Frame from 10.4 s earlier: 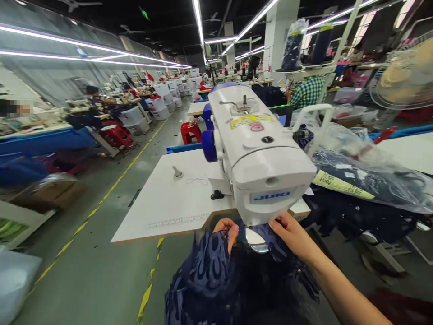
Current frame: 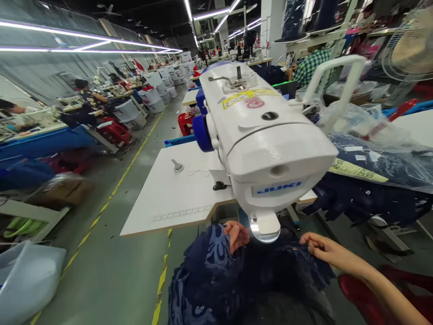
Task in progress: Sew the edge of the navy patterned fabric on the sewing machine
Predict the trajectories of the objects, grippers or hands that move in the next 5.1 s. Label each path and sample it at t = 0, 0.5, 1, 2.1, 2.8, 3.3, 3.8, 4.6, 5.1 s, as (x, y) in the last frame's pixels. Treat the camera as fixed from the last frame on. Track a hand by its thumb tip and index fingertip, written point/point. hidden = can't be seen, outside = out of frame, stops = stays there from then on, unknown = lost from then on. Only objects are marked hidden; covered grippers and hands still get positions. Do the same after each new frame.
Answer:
navy patterned fabric: (240, 280) (236, 285) (240, 290) (249, 281) (245, 259) (250, 252) (248, 246) (250, 253) (251, 256)
right hand: (308, 249)/(305, 250) (257, 274)/(249, 257) (267, 239)/(267, 245) (286, 246)/(295, 256) (274, 216)/(273, 213) (282, 173)/(279, 177) (274, 167)/(273, 162) (270, 210)/(270, 214) (285, 195)/(281, 198)

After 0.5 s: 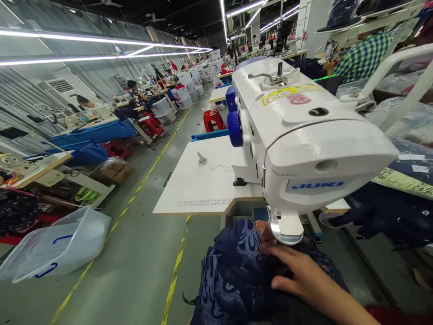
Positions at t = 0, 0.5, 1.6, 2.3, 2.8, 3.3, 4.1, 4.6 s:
navy patterned fabric: (250, 275) (254, 281) (265, 274) (263, 253) (269, 247) (267, 242) (268, 248) (269, 250)
right hand: (273, 270)/(266, 253) (286, 239)/(285, 246) (308, 249)/(318, 261) (297, 217)/(296, 214) (310, 175)/(305, 179) (299, 168)/(299, 163) (293, 211)/(293, 215) (312, 197)/(307, 200)

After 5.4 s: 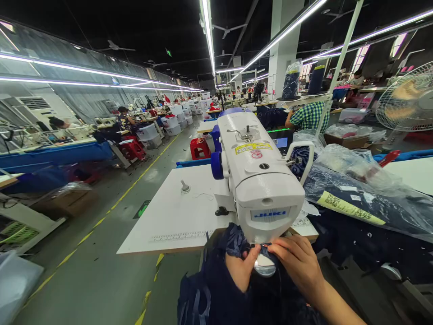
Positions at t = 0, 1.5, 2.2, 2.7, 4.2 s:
right hand: (279, 250)/(268, 249) (275, 250)/(263, 244) (269, 237)/(266, 243) (271, 244)/(266, 244) (270, 237)/(267, 237)

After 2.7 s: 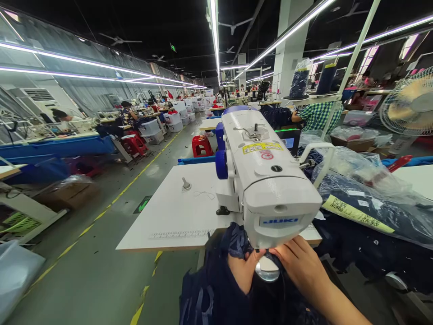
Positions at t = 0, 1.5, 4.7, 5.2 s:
right hand: (275, 248)/(270, 248) (274, 241)/(271, 241) (279, 244)/(278, 243) (278, 244)/(270, 236)

